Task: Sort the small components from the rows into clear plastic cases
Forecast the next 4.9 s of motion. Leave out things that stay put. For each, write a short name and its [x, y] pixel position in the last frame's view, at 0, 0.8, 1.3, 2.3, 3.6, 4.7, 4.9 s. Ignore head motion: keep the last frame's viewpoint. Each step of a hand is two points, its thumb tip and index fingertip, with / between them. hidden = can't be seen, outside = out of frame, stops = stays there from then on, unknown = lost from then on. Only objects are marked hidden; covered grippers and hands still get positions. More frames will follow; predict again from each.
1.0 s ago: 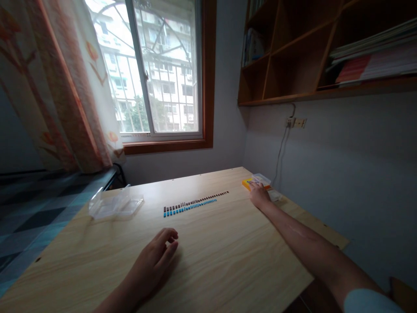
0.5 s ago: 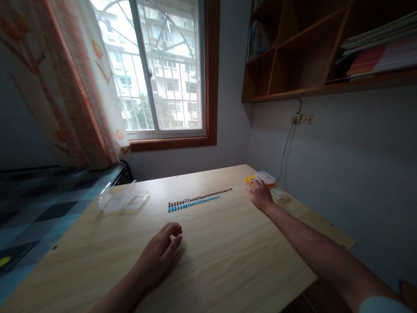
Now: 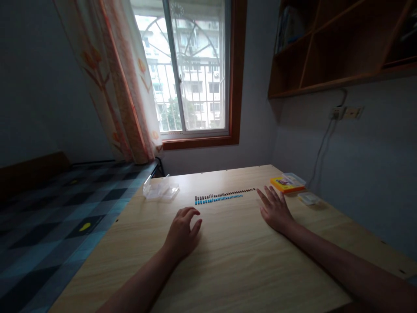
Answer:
clear plastic hinged case: [169, 192] [169, 192] [169, 188] [165, 189] [178, 209] [185, 208] [191, 211]
left hand: [198, 219]/[199, 216] [172, 199]/[168, 190] [167, 195]/[163, 189] [164, 191]/[159, 183] [169, 221]/[162, 203] [174, 227]/[172, 203] [180, 230]/[181, 205]
right hand: [263, 206]/[258, 190] [224, 232]/[222, 211] unknown

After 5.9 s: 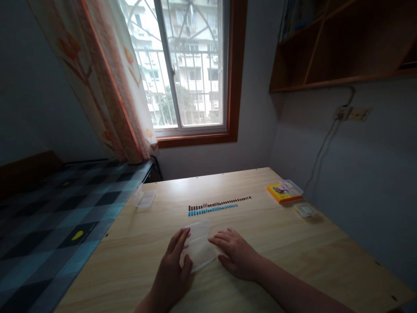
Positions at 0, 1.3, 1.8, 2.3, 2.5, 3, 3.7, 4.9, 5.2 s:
clear plastic hinged case: [199, 248] [210, 263] [210, 266] [210, 266] [215, 269] [216, 268] [215, 266] [216, 251] [217, 256]
left hand: [185, 254]/[189, 230] [175, 234]/[178, 230] [184, 228]/[188, 230] [194, 242]/[205, 235] [194, 249]/[204, 243] [187, 227]/[187, 216] [186, 231]/[187, 230] [178, 228]/[180, 229] [202, 255]/[205, 257]
right hand: [221, 259]/[207, 242] [221, 255]/[217, 257] [219, 251]/[208, 250] [216, 249]/[202, 255] [217, 250]/[205, 258] [218, 237]/[211, 240] [224, 222]/[219, 217] [224, 274]/[231, 272] [230, 276]/[235, 273]

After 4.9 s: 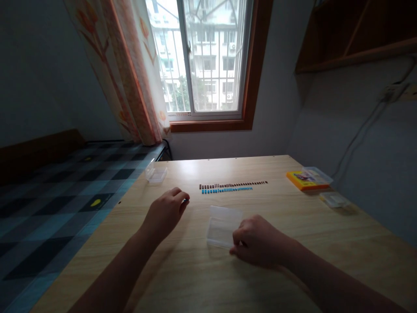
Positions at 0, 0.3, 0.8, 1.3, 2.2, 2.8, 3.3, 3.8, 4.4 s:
clear plastic hinged case: [225, 229] [227, 233] [229, 237] [228, 240] [232, 238] [233, 240] stops
small blue component: [199, 190] [199, 190] [199, 190] [199, 190] [222, 245] [222, 247] [220, 244] [217, 241] [217, 240]
left hand: [186, 200]/[188, 202] [211, 229]/[214, 232] [219, 244]/[223, 248] [211, 229]/[195, 233] [219, 253]/[221, 213] [221, 261]/[224, 216] [222, 266]/[228, 221] [222, 269]/[229, 226] [223, 271]/[228, 226]
right hand: [233, 251]/[241, 251] [240, 254]/[246, 252] [244, 260]/[251, 256] [235, 243]/[241, 249] [231, 248]/[229, 254] [232, 248]/[224, 253] [222, 242]/[225, 245] [222, 244]/[230, 251] [222, 245]/[230, 251]

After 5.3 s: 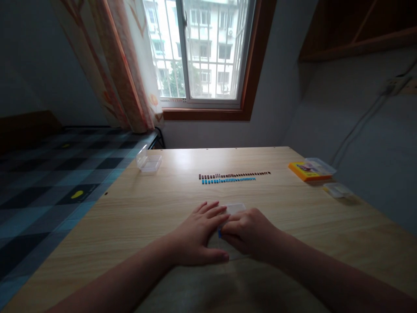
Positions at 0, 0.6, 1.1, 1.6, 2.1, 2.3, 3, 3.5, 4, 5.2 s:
small blue component: [203, 182] [203, 182] [203, 182] [203, 182] [201, 184] [205, 190] [232, 207] [233, 244] [233, 242] [224, 236]
right hand: [224, 236]/[231, 242] [224, 235]/[230, 243] [224, 235]/[231, 244] [226, 189]/[222, 189] [204, 185]/[200, 185] [207, 193]/[204, 192] [234, 207]/[232, 206] [239, 245]/[235, 244] [242, 245]/[235, 248] [233, 242]/[224, 240]

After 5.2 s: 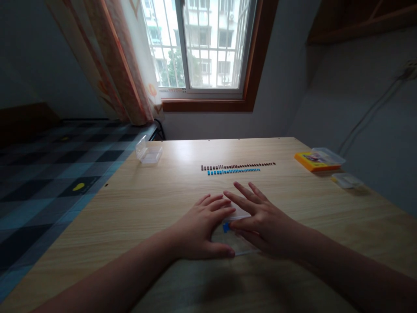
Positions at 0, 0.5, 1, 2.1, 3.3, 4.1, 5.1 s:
small blue component: [208, 173] [208, 173] [208, 173] [208, 173] [245, 222] [240, 235] [231, 227]
right hand: [238, 232]/[229, 231] [238, 232]/[230, 231] [239, 230]/[230, 230] [214, 174]/[207, 171] [246, 222]/[242, 218] [250, 236]/[242, 241] [242, 231]/[232, 233]

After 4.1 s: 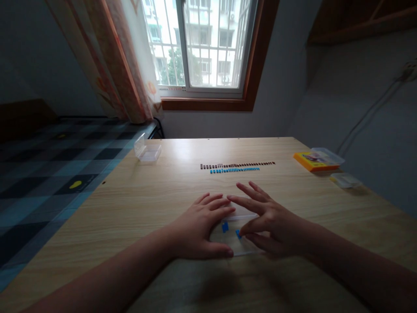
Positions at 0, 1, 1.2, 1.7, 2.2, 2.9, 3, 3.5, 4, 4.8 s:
small blue component: [238, 234] [230, 225] stops
small blue component: [211, 172] [211, 172] [211, 172] [211, 172] [211, 172] [211, 172] [211, 172] [211, 176] [245, 193] [244, 236]
right hand: [249, 235]/[241, 240] [241, 230]/[230, 231] [241, 229]/[231, 230] [241, 228]/[232, 230] [252, 193]/[243, 190] [216, 172]/[210, 168] [213, 174]/[209, 172] [214, 176]/[211, 176] [248, 192]/[244, 191] [251, 234]/[245, 239]

